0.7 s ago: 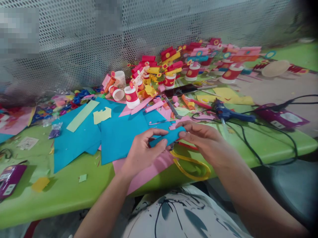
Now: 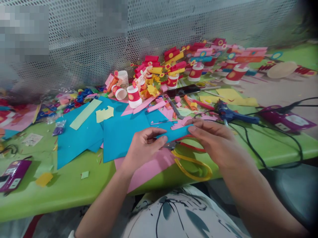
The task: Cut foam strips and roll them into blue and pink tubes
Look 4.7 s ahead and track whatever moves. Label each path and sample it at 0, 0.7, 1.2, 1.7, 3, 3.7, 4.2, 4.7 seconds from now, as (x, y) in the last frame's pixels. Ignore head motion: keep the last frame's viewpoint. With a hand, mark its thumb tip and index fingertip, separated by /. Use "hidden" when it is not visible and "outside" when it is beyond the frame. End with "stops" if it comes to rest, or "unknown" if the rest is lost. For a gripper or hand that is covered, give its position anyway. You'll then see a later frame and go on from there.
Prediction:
blue foam tube: (175, 134) (174, 133) (174, 129) (174, 130) (152, 122) (140, 118) (146, 114) (143, 122)
left hand: (169, 137)/(167, 134) (175, 140)/(171, 126) (160, 126)/(159, 124) (171, 136)/(166, 128) (154, 126)/(150, 119) (141, 123)/(136, 118) (143, 121)/(142, 121) (139, 125)/(138, 123)
right hand: (187, 128)/(187, 131) (191, 127)/(191, 127) (184, 135)/(183, 119) (179, 134)/(177, 125) (183, 133)/(182, 123) (186, 148)/(181, 148) (186, 150)/(183, 150) (186, 151)/(181, 149)

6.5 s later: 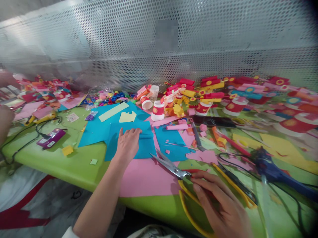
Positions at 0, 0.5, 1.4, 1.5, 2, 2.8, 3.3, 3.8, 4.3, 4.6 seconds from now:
left hand: (135, 137)/(142, 132) (137, 138)/(142, 127) (130, 119)/(129, 115) (131, 119)/(130, 116) (133, 121)/(130, 121) (135, 124)/(136, 122) (134, 122)/(134, 119) (139, 125)/(138, 122) stops

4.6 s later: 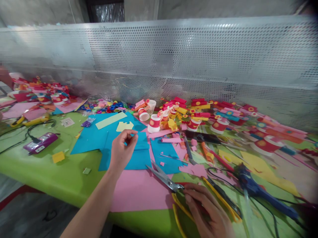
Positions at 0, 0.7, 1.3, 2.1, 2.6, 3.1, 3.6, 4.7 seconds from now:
pink foam tube: (171, 140) (171, 140) (171, 140) (171, 140) (171, 140) (171, 140) (169, 140) (157, 148)
left hand: (137, 135)/(137, 134) (141, 137)/(143, 136) (145, 145)/(150, 145) (143, 149)/(146, 143) (137, 152)/(145, 144) (135, 152)/(144, 147) (137, 152)/(144, 147) (155, 151)/(157, 146)
right hand: (187, 197)/(183, 193) (187, 200)/(182, 195) (200, 174)/(195, 172) (180, 155)/(178, 155) (176, 149)/(173, 149) (174, 143)/(171, 138) (169, 143)/(168, 136) (159, 148)/(157, 142)

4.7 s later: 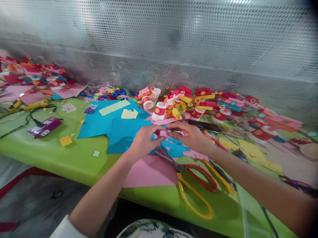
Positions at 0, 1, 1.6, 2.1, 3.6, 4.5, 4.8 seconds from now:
pink foam tube: (166, 134) (165, 134) (163, 136) (162, 135) (162, 139) (129, 120) (114, 120)
left hand: (164, 137)/(166, 131) (172, 141)/(165, 123) (168, 139)/(166, 125) (170, 143)/(163, 121) (164, 126)/(165, 123) (127, 110)/(127, 108) (114, 108)/(115, 108)
right hand: (169, 133)/(166, 128) (170, 129)/(172, 133) (169, 129)/(173, 135) (173, 125)/(178, 136) (175, 134)/(173, 136) (174, 142)/(176, 146) (172, 152)/(176, 156)

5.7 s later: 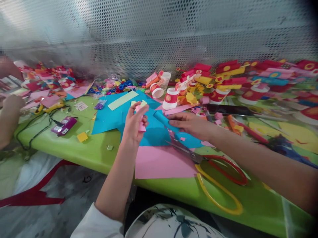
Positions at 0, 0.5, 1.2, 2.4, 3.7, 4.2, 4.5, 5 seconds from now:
pink foam tube: (141, 121) (148, 113) (147, 113) (180, 130) (207, 134) (207, 133) (207, 134) (203, 132)
left hand: (149, 105)/(142, 103) (162, 112)/(152, 103) (159, 110)/(153, 104) (190, 123)/(175, 111) (207, 130)/(200, 128) (198, 119)/(194, 120) (213, 140)/(207, 121) (208, 132)/(201, 129)
right hand: (168, 122)/(164, 120) (170, 126)/(166, 120) (174, 124)/(170, 118) (187, 151)/(191, 138) (215, 139)/(210, 133) (222, 134)/(211, 131) (223, 133)/(209, 131) (217, 136)/(202, 135)

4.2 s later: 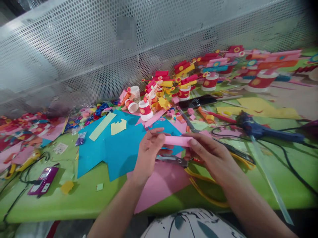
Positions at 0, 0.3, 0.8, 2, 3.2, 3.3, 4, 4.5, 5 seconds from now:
blue foam tube: hidden hidden hidden hidden hidden hidden hidden (156, 138) (172, 143)
pink foam tube: (178, 141) (178, 143) (174, 142) (171, 143) (177, 139) (178, 139) (184, 132) (176, 145) (177, 151)
left hand: (163, 134)/(164, 131) (181, 150)/(173, 132) (175, 143)/(171, 140) (178, 145)/(169, 138) (173, 144)/(167, 132) (173, 145)/(164, 128) (154, 136)/(149, 122) (159, 143)/(159, 137) (173, 147)/(172, 142)
right hand: (189, 139)/(183, 136) (189, 138)/(182, 136) (185, 143)/(176, 142) (178, 150)/(178, 145) (190, 141)/(189, 130) (191, 140)/(191, 130) (194, 136)/(193, 131) (184, 143)/(183, 133) (183, 143)/(184, 132)

